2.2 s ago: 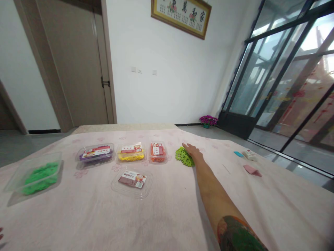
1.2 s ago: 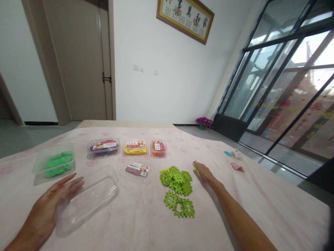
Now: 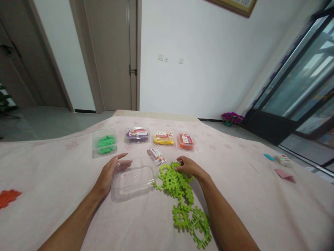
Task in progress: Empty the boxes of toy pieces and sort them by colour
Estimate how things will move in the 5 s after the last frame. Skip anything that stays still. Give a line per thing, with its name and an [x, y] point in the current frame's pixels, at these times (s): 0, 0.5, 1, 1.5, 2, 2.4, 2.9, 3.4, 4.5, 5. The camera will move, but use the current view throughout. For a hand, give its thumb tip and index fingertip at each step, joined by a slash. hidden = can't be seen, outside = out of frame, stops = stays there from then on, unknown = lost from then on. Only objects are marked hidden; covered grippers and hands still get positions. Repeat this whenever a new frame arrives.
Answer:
lime green toy piece: [176, 167] [179, 162] [145, 164] [127, 183] [128, 179] stops
lime green toy piece: hidden hidden hidden hidden hidden hidden [187, 178] [191, 180] [143, 173] [143, 173]
right hand: [176, 169]/[177, 160] [177, 163]/[179, 162] [146, 165]/[144, 158] [133, 177]/[128, 176] [172, 176]/[169, 167] [170, 184]/[170, 175] [192, 193]/[186, 181] [194, 187]/[196, 182] [171, 164]/[168, 154] [190, 184]/[185, 173]

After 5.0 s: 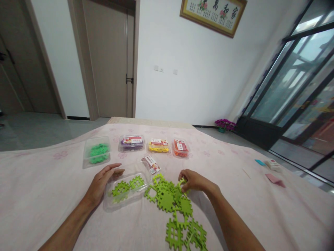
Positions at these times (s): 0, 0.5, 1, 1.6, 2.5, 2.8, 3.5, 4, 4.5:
small bunch of lime green toy pieces: hidden [176, 187] [178, 181] [138, 169] [135, 181] [136, 182] [136, 182] [136, 182] hidden
small bunch of lime green toy pieces: hidden hidden hidden hidden hidden [163, 186] [164, 187] [163, 177] [127, 176]
right hand: [185, 193]/[180, 181] [177, 193]/[172, 181] [178, 182]/[181, 176] [136, 167]/[139, 160] [143, 186]/[135, 180] [146, 168]/[140, 166] [167, 200]/[165, 179] [167, 178]/[170, 172] [125, 180]/[128, 173]

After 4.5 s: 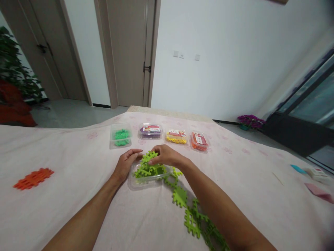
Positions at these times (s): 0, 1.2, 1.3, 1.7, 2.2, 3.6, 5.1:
pile of lime green toy pieces: [194, 215] [194, 215] [194, 215] [194, 215] [194, 215] [194, 215] [214, 238]
small bunch of lime green toy pieces: [149, 161] [148, 170] hidden hidden hidden hidden hidden
right hand: [147, 165]/[150, 159] [180, 206]/[181, 193] [180, 205]/[180, 192] [173, 186]/[171, 175] [177, 183]/[175, 173] [160, 168]/[155, 163] [195, 225]/[189, 214]

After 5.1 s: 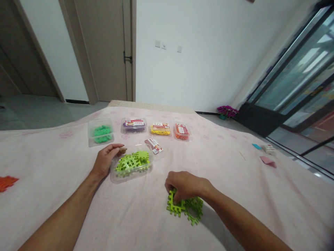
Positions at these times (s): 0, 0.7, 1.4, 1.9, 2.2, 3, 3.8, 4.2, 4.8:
pile of lime green toy pieces: [188, 206] [187, 204] [174, 171] [179, 157] stops
left hand: [122, 148]/[122, 146] [118, 145]/[124, 145] [132, 163]/[136, 155] [130, 155]/[132, 150] [131, 158]/[134, 156] [125, 153]/[127, 145] [126, 153]/[129, 153] [127, 153]/[131, 153] [132, 159]/[131, 157]
right hand: [176, 201]/[171, 194] [140, 149]/[141, 144] [173, 180]/[169, 166] [181, 148]/[178, 150] [176, 153]/[178, 149] [178, 163]/[177, 158] [154, 158]/[148, 154] [146, 155]/[142, 151] [173, 154]/[170, 149]

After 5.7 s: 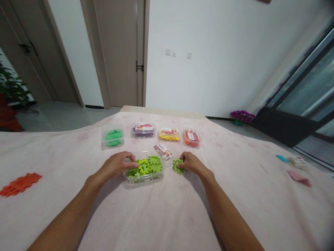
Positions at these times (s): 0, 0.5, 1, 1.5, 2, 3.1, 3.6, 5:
clear lid with label: [163, 152] [163, 152] [163, 152] [163, 152] [163, 152] [164, 148] [147, 150] [146, 164]
pile of lime green toy pieces: [178, 166] [169, 152] [139, 165] [143, 166] stops
left hand: [137, 165]/[134, 164] [131, 170]/[134, 164] [127, 166]/[138, 156] [135, 167]/[141, 159] [139, 159]/[142, 152] [143, 156]/[144, 145] [124, 143]/[131, 143] [135, 154]/[136, 151]
right hand: [178, 167]/[180, 161] [171, 153]/[172, 152] [156, 164]/[147, 161] [152, 164]/[147, 158] [162, 162]/[152, 159] [171, 159]/[169, 159] [168, 160]/[162, 155] [161, 151]/[156, 151]

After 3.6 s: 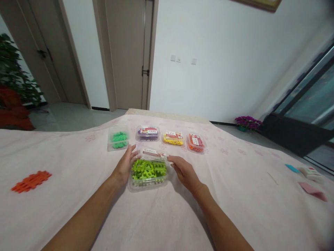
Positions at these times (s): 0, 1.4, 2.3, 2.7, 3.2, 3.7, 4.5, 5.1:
clear plastic box: [149, 174] [150, 180] [151, 179] [151, 178] [150, 179] [151, 179] [157, 169] [159, 170]
clear lid with label: [153, 154] [151, 167] [152, 168] [151, 168] [151, 170] [151, 169] [181, 155] [175, 155]
left hand: [131, 145]/[136, 146] [140, 158]/[141, 154] [142, 159]/[141, 160] [142, 158]/[141, 159] [137, 158]/[140, 155] [138, 159]/[141, 156] [148, 162]/[152, 157] [159, 163]/[162, 161]
right hand: [174, 164]/[167, 160] [165, 155]/[161, 154] unknown

